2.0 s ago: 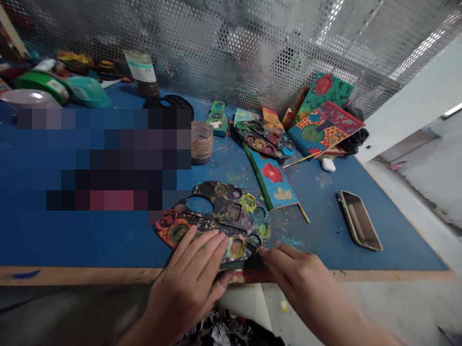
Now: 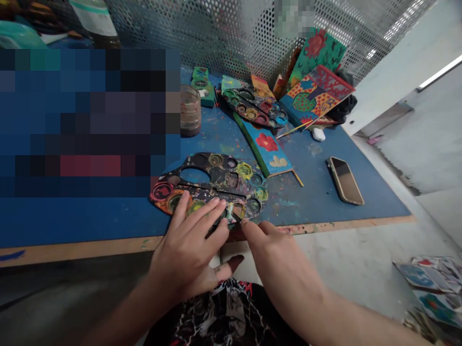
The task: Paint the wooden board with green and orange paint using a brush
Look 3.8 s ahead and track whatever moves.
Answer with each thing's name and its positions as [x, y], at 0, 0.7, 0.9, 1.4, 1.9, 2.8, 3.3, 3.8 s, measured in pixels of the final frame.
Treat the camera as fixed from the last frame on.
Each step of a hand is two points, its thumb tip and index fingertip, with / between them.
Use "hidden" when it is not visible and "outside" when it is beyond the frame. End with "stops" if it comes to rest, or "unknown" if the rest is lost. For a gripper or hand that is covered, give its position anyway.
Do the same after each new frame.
small dark metal scraping tool: [238, 219] [249, 212] [245, 206] [242, 201] [237, 197] [238, 201] [236, 203] [233, 202]
left hand: [234, 248]/[231, 231] [233, 239]/[226, 232] [228, 235]/[226, 231] [204, 231]/[223, 227] [198, 230]/[223, 227] [194, 233]/[222, 227] [195, 233]/[222, 229] [202, 228]/[222, 230]
right hand: [264, 248]/[240, 239] [259, 221]/[251, 222] [260, 212]/[259, 214] [253, 200]/[249, 201] [245, 196]/[245, 200] [251, 199]/[253, 203] [248, 199]/[249, 203] [242, 195]/[243, 200]

